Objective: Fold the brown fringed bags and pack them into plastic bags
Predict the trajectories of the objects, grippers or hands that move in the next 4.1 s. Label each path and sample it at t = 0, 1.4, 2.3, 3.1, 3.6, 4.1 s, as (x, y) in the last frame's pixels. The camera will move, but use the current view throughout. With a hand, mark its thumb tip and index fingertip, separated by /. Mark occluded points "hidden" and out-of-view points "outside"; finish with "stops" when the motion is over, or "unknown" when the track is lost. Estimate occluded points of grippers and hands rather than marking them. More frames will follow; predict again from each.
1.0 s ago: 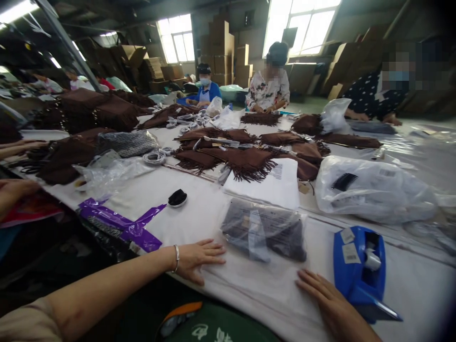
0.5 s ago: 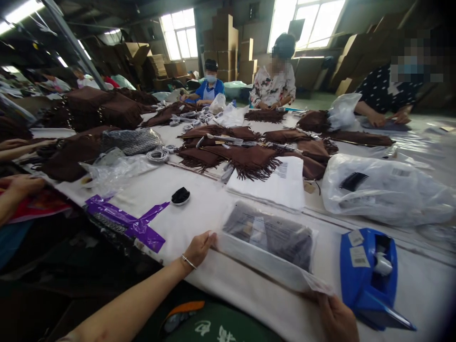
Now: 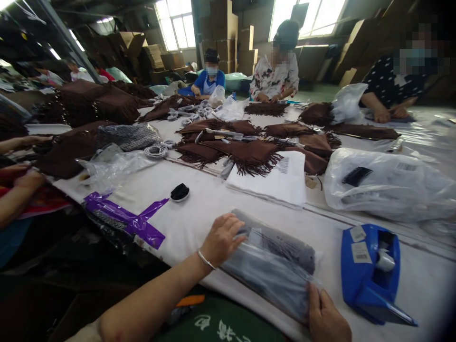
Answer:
left hand: (244, 240)/(244, 228) (259, 248)/(255, 246) (260, 249)/(254, 246) (261, 248)/(256, 245) (234, 238)/(230, 240) (235, 238)/(233, 241)
right hand: (310, 291)/(307, 297) (405, 334)/(396, 326) unknown

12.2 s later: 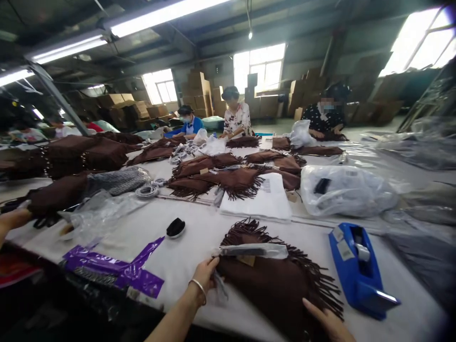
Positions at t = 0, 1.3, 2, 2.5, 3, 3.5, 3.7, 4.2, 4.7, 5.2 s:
brown fringed bag with paper tag: (274, 280) (265, 266) (272, 269) (270, 265) (265, 263) (267, 269) (267, 268) (267, 267) (272, 269) (272, 268)
left hand: (223, 255)/(223, 260) (191, 284)/(192, 268) (234, 303)/(231, 300) (216, 258)/(219, 255) (214, 264)/(215, 261) (212, 250)/(211, 248) (210, 248)/(212, 251) (230, 258)/(229, 244) (229, 263)/(235, 248) (252, 264)/(255, 250)

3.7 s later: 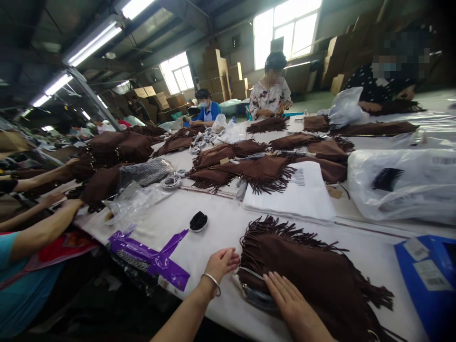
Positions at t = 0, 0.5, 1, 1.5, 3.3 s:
left hand: (235, 250)/(237, 251) (259, 265)/(256, 247) (257, 268)/(263, 252) (288, 279)/(291, 261) (273, 279)/(274, 256)
right hand: (290, 303)/(266, 281) (297, 313)/(271, 294) (299, 314)/(272, 295) (295, 317)/(272, 297) (290, 317)/(271, 299)

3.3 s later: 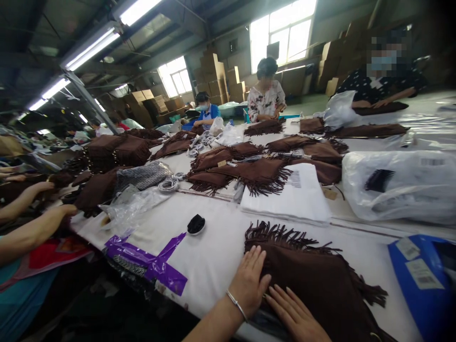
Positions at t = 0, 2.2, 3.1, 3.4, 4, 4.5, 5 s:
brown fringed bag with paper tag: (310, 288) (305, 280) (295, 277) (291, 280) (287, 258) (285, 251) (292, 276)
left hand: (269, 281)/(270, 258) (333, 317)/(359, 318) (268, 268)/(271, 257) (231, 238)/(233, 238) (260, 222)/(267, 236) (279, 220)/(288, 238) (282, 314)/(293, 290)

